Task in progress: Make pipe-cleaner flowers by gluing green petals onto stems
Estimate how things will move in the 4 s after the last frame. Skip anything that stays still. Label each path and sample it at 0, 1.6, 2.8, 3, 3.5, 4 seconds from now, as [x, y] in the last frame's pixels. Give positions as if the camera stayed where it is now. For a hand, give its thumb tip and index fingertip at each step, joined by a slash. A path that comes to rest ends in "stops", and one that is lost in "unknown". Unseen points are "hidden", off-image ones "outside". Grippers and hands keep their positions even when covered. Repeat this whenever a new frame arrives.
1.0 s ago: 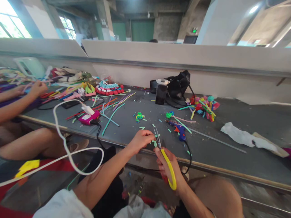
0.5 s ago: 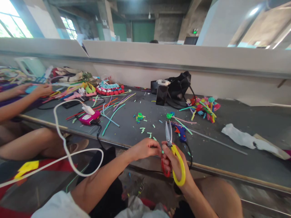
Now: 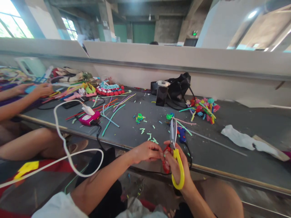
scissors with yellow and red handles: [175, 154] [165, 162] [171, 152] [171, 152] [175, 150] [174, 154]
short light green pipe cleaner piece: [164, 156] [159, 142] [161, 153] [161, 154] [162, 151] [160, 141]
left hand: [166, 156]/[162, 160] [157, 143]/[156, 147] [163, 153]/[161, 158] [164, 157]/[160, 160] [162, 147]/[159, 153] [159, 142]/[157, 146]
right hand: [165, 150]/[166, 144] [158, 156]/[157, 161] [161, 148]/[162, 144] [162, 151]/[162, 145] [166, 149]/[167, 142] [167, 149]/[164, 147]

